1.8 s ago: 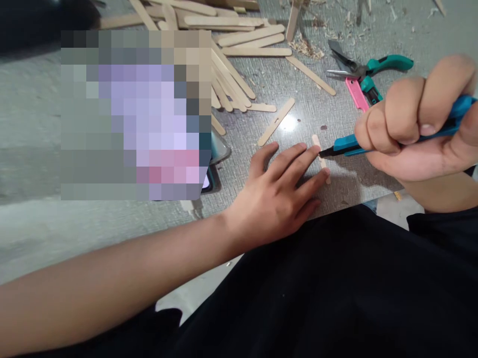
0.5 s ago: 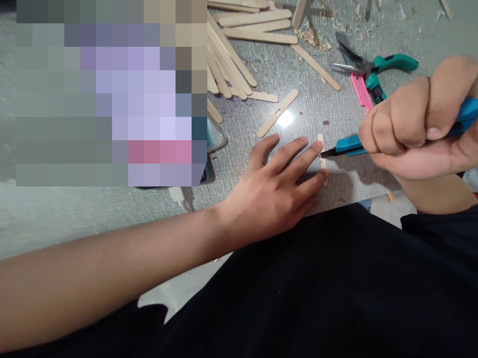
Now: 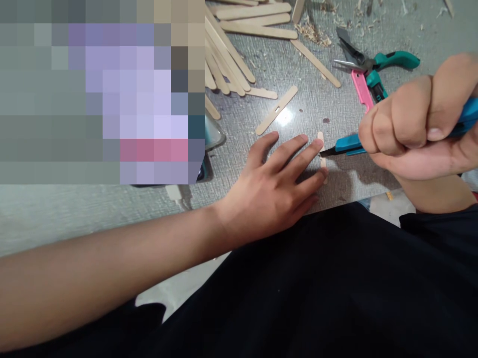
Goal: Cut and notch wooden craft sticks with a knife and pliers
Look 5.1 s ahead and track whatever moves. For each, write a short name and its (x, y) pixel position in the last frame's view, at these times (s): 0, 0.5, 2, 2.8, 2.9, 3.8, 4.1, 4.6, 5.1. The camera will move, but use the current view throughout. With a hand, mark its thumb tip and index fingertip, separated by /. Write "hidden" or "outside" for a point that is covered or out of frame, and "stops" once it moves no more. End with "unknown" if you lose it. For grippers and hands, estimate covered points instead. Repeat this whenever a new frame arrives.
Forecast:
blue utility knife: (390, 135) (389, 140) (382, 128) (366, 116) (369, 116) (427, 137) (352, 188) (347, 182) (361, 156)
left hand: (312, 191)/(323, 173) (312, 192)/(325, 176) (312, 191)/(321, 178) (313, 193)/(322, 176) (316, 194)/(321, 176) (319, 219)/(298, 225) (316, 240)/(305, 244) (322, 234)/(314, 234) (308, 203)/(294, 213)

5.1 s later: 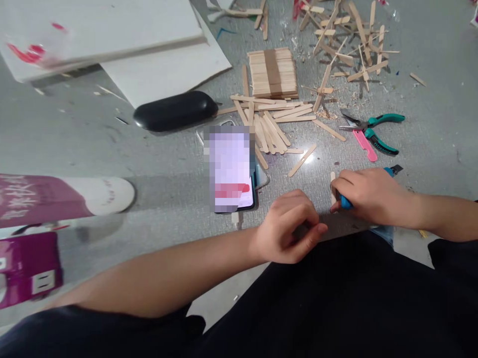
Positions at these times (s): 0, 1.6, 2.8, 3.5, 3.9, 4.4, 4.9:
blue utility knife: (370, 186) (363, 173) (402, 163) (337, 161) (339, 152) (331, 157) (331, 157)
notched wooden craft stick: (334, 192) (332, 171) (297, 177) (298, 174) stops
pink-handled metal file: (361, 138) (361, 138) (361, 138) (361, 138) (361, 138) (361, 138) (365, 128)
left hand: (323, 225)/(312, 233) (321, 215)/(313, 225) (318, 183)/(308, 179) (320, 180)/(310, 193) stops
right hand: (334, 200)/(341, 193) (355, 177)/(342, 175) (369, 168)/(360, 154) (354, 171)/(346, 161) (340, 158)/(344, 152) (346, 144)/(347, 148) (365, 139)/(366, 134)

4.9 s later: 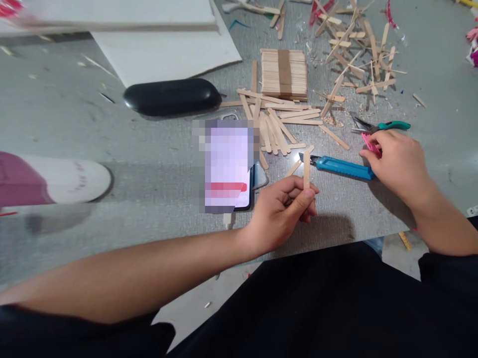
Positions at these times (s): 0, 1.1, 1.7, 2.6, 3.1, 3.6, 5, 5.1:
notched wooden craft stick: (306, 179) (308, 180) (310, 180) (318, 183) (324, 193) (322, 201) stops
pink-handled metal file: (368, 141) (367, 139) (366, 139) (333, 189) (327, 198) (322, 207) (319, 204) (317, 207)
left hand: (322, 189)/(312, 198) (324, 193)/(313, 199) (327, 193)/(314, 198) (329, 197)/(314, 209) (329, 204)/(319, 216) (323, 215)/(313, 230) (322, 210)/(314, 226) (319, 210)/(313, 227)
right hand: (366, 151)/(368, 146) (370, 150)/(374, 137) (372, 143)/(369, 144) (332, 197)/(333, 186) (334, 209)/(334, 198) (328, 215)/(333, 204) (326, 212)/(334, 205) (326, 213)/(335, 207)

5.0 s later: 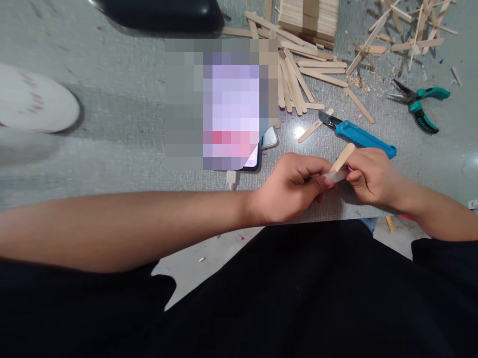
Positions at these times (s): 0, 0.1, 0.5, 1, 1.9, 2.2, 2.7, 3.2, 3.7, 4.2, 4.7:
notched wooden craft stick: (335, 167) (335, 170) (337, 164) (337, 161) (336, 168) (336, 169) (335, 160) (334, 150) (345, 170) (345, 193) (336, 162)
pink-handled metal file: (348, 169) (346, 172) (345, 169) (355, 173) (347, 171) (343, 172) (347, 164) (371, 152) (370, 157) (366, 168) (363, 167)
left hand: (337, 181)/(327, 196) (332, 181)/(325, 197) (338, 178)/(326, 194) (338, 173)/(324, 192) (339, 182)/(326, 198) (333, 185)/(324, 199) (340, 175)/(332, 189) (359, 159)/(336, 177) (355, 188)/(347, 162) (356, 178)/(338, 172) (346, 154)/(319, 158)
right hand: (344, 182)/(345, 179) (345, 184)/(347, 182) (344, 173)/(346, 185) (355, 178)/(357, 185) (347, 181)/(343, 179) (340, 185)/(340, 180) (342, 175)/(343, 169) (368, 161)/(362, 164) (348, 163)/(356, 168) (332, 190)/(362, 188) (340, 178)/(352, 183)

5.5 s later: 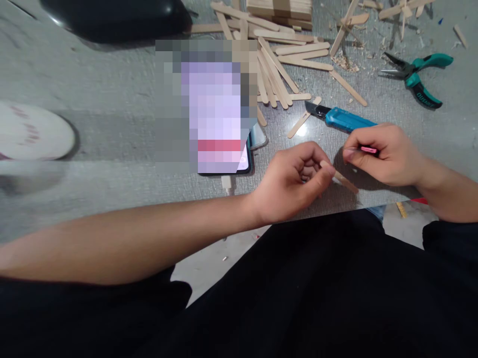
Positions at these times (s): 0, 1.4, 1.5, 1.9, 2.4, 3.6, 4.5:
notched wooden craft stick: (341, 177) (346, 169) (350, 174) (351, 183) (349, 174) (349, 195) (356, 181)
pink-handled metal file: (367, 150) (356, 159) (352, 163) (352, 171) (343, 164) (349, 181) (350, 172)
left hand: (355, 176)/(324, 176) (324, 166)/(321, 187) (332, 172)/(324, 190) (335, 184)/(322, 197) (336, 181)/(323, 198) (349, 196)/(315, 204) (358, 197)/(325, 208)
right hand: (337, 160)/(350, 168) (360, 158)/(371, 172) (358, 168)/(369, 177) (371, 180)/(367, 180) (347, 174)/(341, 176) (346, 180)/(326, 177) (350, 183)/(340, 179)

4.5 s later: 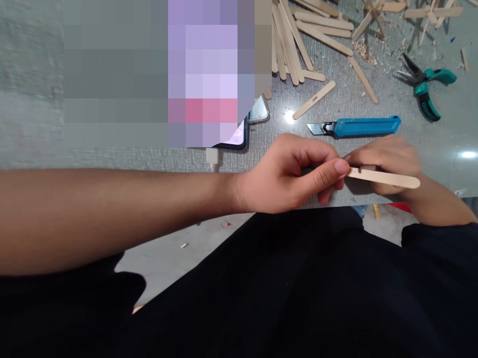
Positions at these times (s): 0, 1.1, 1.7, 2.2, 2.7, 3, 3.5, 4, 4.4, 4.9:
notched wooden craft stick: (373, 176) (363, 160) (326, 110) (332, 122) (326, 117) (327, 127) (325, 137) (315, 125) stops
pink-handled metal file: (363, 167) (355, 154) (359, 163) (360, 155) stops
slotted wooden craft stick: (314, 100) (314, 100) (314, 100) (310, 109) (371, 81) (364, 92) (353, 97) (395, 75) (367, 123) (372, 130)
left hand: (379, 191)/(331, 200) (358, 159)/(322, 190) (333, 122)/(322, 146) (333, 130)/(329, 151) (337, 129)/(330, 144) (334, 137)/(330, 149) (331, 142)/(322, 157) (328, 131)/(317, 141) (330, 132)/(319, 136) (324, 136)/(324, 143)
right hand: (356, 179)/(344, 173) (360, 163)/(350, 171) (331, 171)/(337, 155) (315, 102)/(316, 109) (350, 109)/(359, 111) (344, 126)/(349, 115) (353, 116)/(348, 116) (379, 105)/(377, 103) (345, 148)/(366, 149) (349, 153)/(372, 154)

